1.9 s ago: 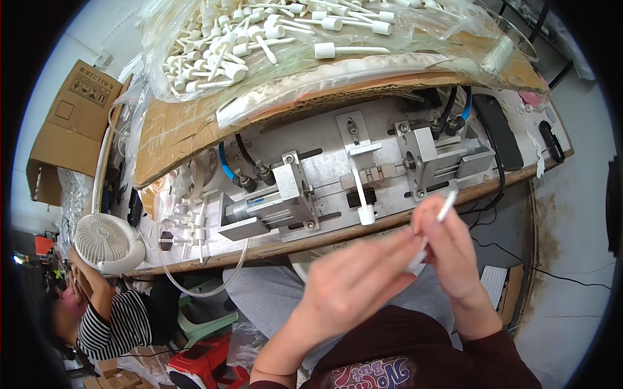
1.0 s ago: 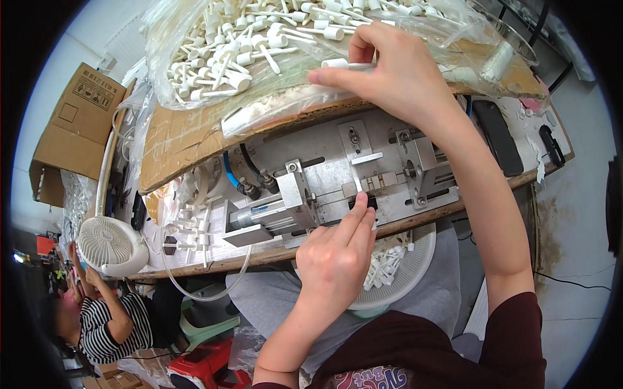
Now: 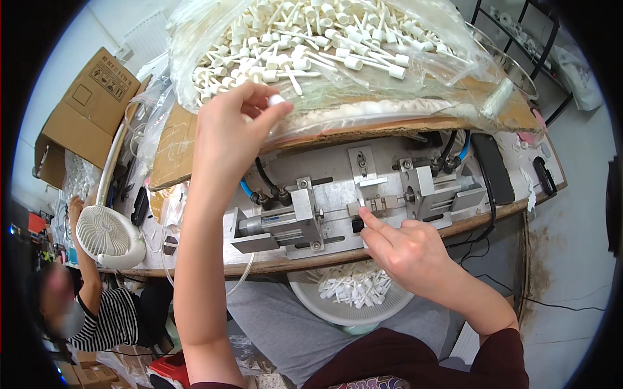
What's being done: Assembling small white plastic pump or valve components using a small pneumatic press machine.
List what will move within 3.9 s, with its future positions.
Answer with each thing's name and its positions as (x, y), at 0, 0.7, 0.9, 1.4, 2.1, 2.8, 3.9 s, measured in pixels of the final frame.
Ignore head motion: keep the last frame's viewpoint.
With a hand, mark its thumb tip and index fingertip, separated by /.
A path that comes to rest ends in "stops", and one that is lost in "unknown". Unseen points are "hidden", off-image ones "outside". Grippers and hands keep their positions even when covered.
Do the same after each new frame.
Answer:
white plastic cap with stem: (275, 101) (331, 260) (350, 273) (376, 242) (364, 204) (367, 234) hidden
handful of white stemmed caps: hidden (264, 60) (245, 80) (339, 86) (350, 86) (350, 86) hidden
white plastic cap with stem: hidden hidden hidden hidden (413, 61) (380, 220) hidden
left hand: (285, 108)/(273, 99) (341, 295)/(330, 267) (356, 307)/(352, 282) (381, 274)/(379, 253) (372, 249)/(372, 230) (320, 131)/(301, 120) (365, 254)/(366, 235)
right hand: (377, 250)/(381, 242) (230, 100)/(259, 58) (254, 95)/(244, 74) (362, 96)/(334, 83) (409, 69)/(396, 44) (392, 254)/(389, 237) (346, 90)/(322, 74)

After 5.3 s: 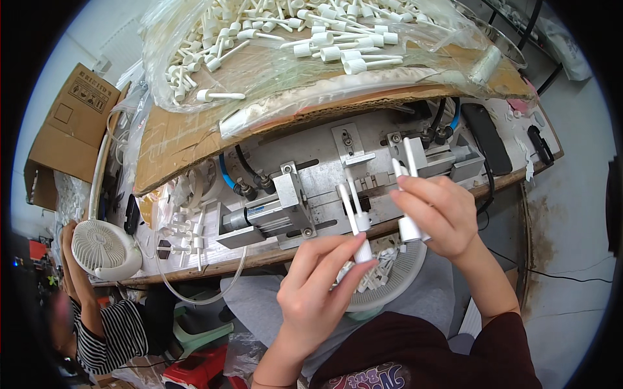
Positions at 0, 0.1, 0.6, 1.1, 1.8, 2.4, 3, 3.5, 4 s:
bunch of white stemmed caps: (407, 206) (417, 203) (411, 201) (409, 200) (405, 259) (423, 224) (366, 199) (353, 187) (366, 238)
white plastic cap with stem: (354, 226) (355, 213) (353, 196) hidden hidden hidden hidden hidden hidden
white plastic cap with stem: hidden hidden hidden hidden (382, 215) (354, 196) (357, 241) hidden hidden
white plastic cap with stem: (218, 95) (218, 95) (218, 95) (218, 95) (218, 95) (218, 95) (218, 95) (237, 91) (306, 194)
left hand: (365, 264)/(360, 237) (365, 250)/(361, 226) (365, 236)/(365, 214) (362, 240)/(359, 221) (393, 259)/(384, 223) (360, 233)/(363, 214) (225, 117)/(218, 90) (221, 102)/(228, 82) (337, 235)/(314, 207)
right hand: (404, 214)/(399, 191) (409, 212)/(407, 190) (402, 225)/(399, 205) (396, 212)/(397, 188) (392, 262)/(387, 237) (396, 253)/(408, 212) (385, 238)/(381, 225) (375, 231)/(368, 222) (376, 54)/(353, 27)

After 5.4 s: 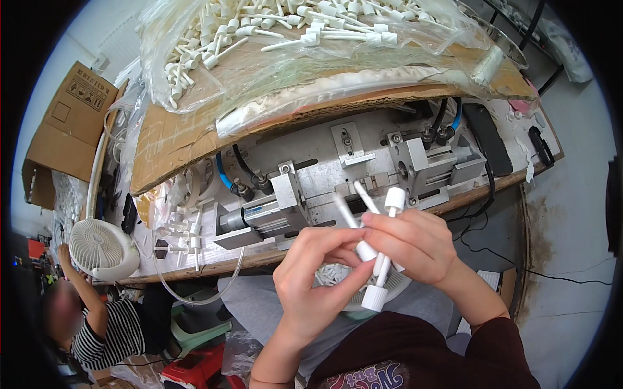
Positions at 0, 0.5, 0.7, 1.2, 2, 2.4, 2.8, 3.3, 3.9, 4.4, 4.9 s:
bunch of white stemmed caps: (386, 243) (441, 218) (446, 214) (421, 234) (433, 229) (419, 250) (407, 218) (431, 222) (424, 235) (426, 219) (411, 223)
white plastic cap with stem: (366, 249) (352, 195) (352, 195) (356, 229) hidden hidden hidden hidden hidden hidden hidden
white plastic cap with stem: hidden hidden hidden (389, 219) (352, 192) (355, 204) hidden hidden hidden hidden hidden
white plastic cap with stem: hidden hidden hidden hidden hidden hidden (400, 287) (354, 198) (358, 205) hidden hidden
white plastic cap with stem: hidden hidden hidden hidden hidden hidden hidden hidden (390, 261) (352, 200) (353, 195)
left hand: (368, 259)/(357, 228) (363, 234)/(363, 215) (363, 233)/(362, 214) (390, 259)/(390, 232) (353, 237)/(359, 217) (395, 297)/(397, 257) (404, 335)/(401, 295) (361, 241)/(364, 218) (390, 286)/(394, 237) (359, 238)/(358, 218) (360, 233)/(362, 213)
right hand: (375, 252)/(371, 228) (409, 220)/(418, 204) (427, 213)/(425, 198) (394, 233)/(391, 214) (417, 230)/(412, 220) (397, 241)/(404, 218) (389, 243)/(390, 222) (420, 226)/(429, 214) (426, 230)/(416, 231) (437, 213)/(415, 195) (410, 269)/(416, 221)

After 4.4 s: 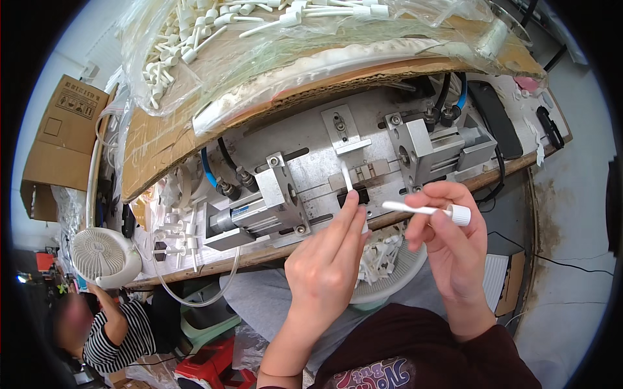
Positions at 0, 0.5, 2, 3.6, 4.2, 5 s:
bunch of white stemmed caps: (433, 211) (415, 219) hidden hidden hidden hidden
bunch of white stemmed caps: hidden hidden hidden outside (287, 39) (295, 36)
right hand: (445, 205)/(420, 184) (414, 271)/(421, 217) (383, 290)/(380, 283) (289, 10)/outside (287, 59)/(283, 34) (325, 41)/(321, 31)

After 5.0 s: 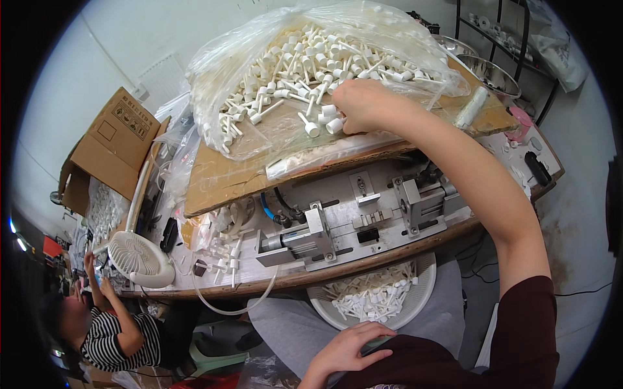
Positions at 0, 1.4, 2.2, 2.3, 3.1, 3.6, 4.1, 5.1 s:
bunch of white stemmed caps: (333, 119) (440, 237) (419, 250) (410, 255) (417, 248) (394, 237) (364, 222) hidden
white plastic cap with stem: (310, 125) (310, 125) (310, 125) (310, 125) (310, 125) (310, 125) (310, 127) (363, 226)
left hand: (389, 353)/(393, 334) (372, 262)/(369, 246) (378, 261)/(374, 242) (390, 273)/(384, 252) (369, 258)/(373, 241) (320, 197)/(315, 176) (315, 132)/(305, 122) (368, 260)/(369, 245)
right hand: (352, 124)/(350, 115) (422, 225)/(421, 210) (411, 259)/(411, 239) (406, 265)/(403, 245) (398, 278)/(409, 235) (398, 264)/(396, 247) (382, 257)/(381, 252) (377, 119)/(365, 105)

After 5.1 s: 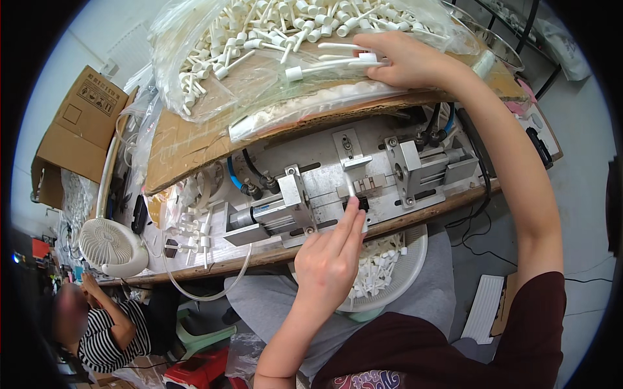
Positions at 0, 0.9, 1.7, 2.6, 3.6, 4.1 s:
white plastic cap with stem: (351, 194) (358, 212) hidden hidden hidden hidden
bunch of white stemmed caps: (360, 56) (397, 215) (428, 228) (433, 239) (360, 212) (355, 195)
white plastic cap with stem: hidden (375, 213) (353, 195) hidden hidden hidden
left hand: (357, 234)/(359, 217) (376, 251)/(374, 226) (372, 239)/(371, 217) (360, 233)/(362, 215) (366, 243)/(365, 223) (360, 230)/(360, 211)
right hand: (369, 69)/(354, 53) (381, 212)/(374, 228) (424, 209)/(403, 221) (442, 213)/(417, 236) (334, 51)/(339, 14) (297, 84)/(305, 66)

